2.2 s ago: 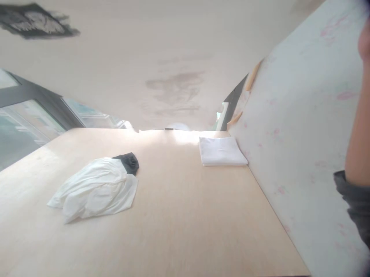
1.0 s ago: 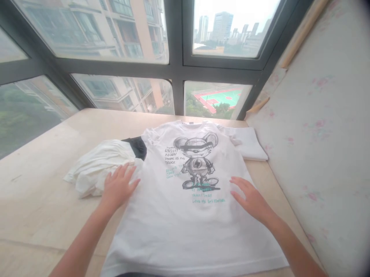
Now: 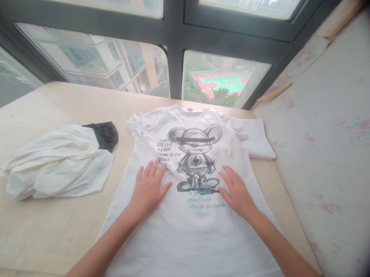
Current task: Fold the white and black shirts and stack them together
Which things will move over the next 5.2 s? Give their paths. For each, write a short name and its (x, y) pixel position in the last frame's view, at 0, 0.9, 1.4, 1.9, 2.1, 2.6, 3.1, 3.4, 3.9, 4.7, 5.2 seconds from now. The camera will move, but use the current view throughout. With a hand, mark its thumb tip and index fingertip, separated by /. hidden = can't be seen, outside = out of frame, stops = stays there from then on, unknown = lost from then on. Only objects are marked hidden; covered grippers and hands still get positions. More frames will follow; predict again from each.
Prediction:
white T-shirt with cartoon mouse print: (191, 185) (191, 184) (191, 168) (189, 165) (191, 168) (192, 171) (193, 171) (192, 171) (190, 168) (186, 167) (189, 163)
left hand: (167, 180)/(165, 164) (177, 196)/(177, 188) (216, 144)/(217, 141) (200, 126)/(200, 125) (179, 110)/(178, 106) (178, 109)/(175, 108) (177, 108)/(177, 107) (179, 103)/(175, 101) (179, 114)/(178, 107) (236, 146)/(236, 140) (244, 156)/(245, 152)
right hand: (222, 187)/(220, 174) (251, 194)/(244, 188) (235, 122)/(236, 123) (245, 114)/(245, 111) (224, 107)/(224, 106) (202, 107)/(205, 109) (203, 108)/(200, 108) (201, 102)/(202, 103) (210, 106)/(209, 103) (241, 121)/(243, 118) (253, 105)/(254, 104)

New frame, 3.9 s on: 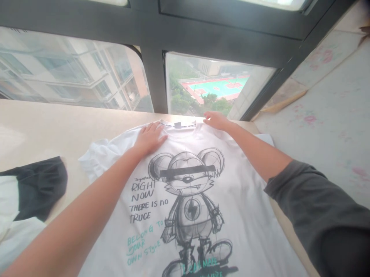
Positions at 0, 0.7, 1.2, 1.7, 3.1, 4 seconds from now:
white T-shirt with cartoon mouse print: (186, 209) (179, 218) (184, 215) (186, 216) (185, 213) (188, 217)
left hand: (166, 135)/(165, 125) (251, 185)/(249, 174) (264, 199)/(264, 191) (259, 187)/(262, 178) (246, 192)/(248, 179) (247, 192)/(249, 179)
right hand: (206, 122)/(204, 118) (246, 139)/(247, 135) (261, 120)/(261, 118) unknown

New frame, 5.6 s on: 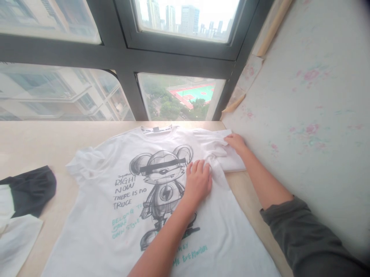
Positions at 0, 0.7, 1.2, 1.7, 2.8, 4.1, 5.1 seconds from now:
white T-shirt with cartoon mouse print: (164, 202) (165, 203) (168, 195) (172, 190) (165, 207) (147, 218) (146, 218)
left hand: (209, 176)/(210, 166) (173, 151)/(174, 149) (196, 126)/(190, 124) unknown
right hand: (225, 140)/(225, 140) (208, 136)/(203, 136) (216, 159)/(209, 151) (221, 155)/(213, 154) (204, 164)/(200, 162) (76, 159)/(78, 158) (95, 153)/(90, 153)

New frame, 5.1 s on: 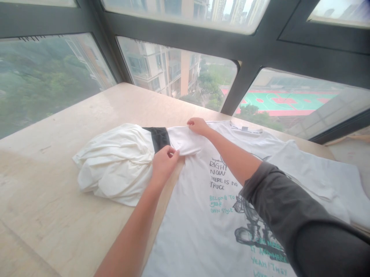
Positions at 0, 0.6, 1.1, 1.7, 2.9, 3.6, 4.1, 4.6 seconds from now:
white T-shirt with cartoon mouse print: (231, 204) (232, 205) (245, 206) (237, 203) (243, 212) (255, 226) (259, 232) (263, 236)
right hand: (192, 126)/(187, 125) (186, 122)/(180, 122) (235, 136)/(227, 134) (209, 127)/(206, 124) (226, 167)/(225, 154) outside outside outside

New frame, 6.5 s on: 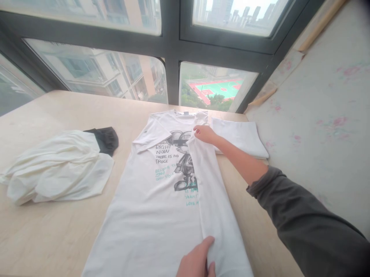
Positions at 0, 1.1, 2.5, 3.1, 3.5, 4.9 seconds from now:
right hand: (197, 134)/(194, 131) (220, 215)/(214, 199) (212, 241)/(206, 220) (218, 274)/(209, 263) (218, 232)/(209, 227) (191, 123)/(191, 121)

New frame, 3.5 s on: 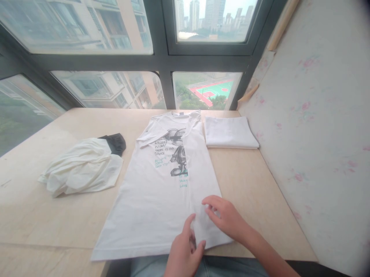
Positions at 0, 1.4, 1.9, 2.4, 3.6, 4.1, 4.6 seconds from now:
right hand: (209, 210)/(202, 206) (186, 123)/(186, 122) (184, 133)/(185, 132) (187, 171)/(185, 164) (224, 223)/(219, 224) (207, 231)/(204, 230) (186, 209)/(182, 211)

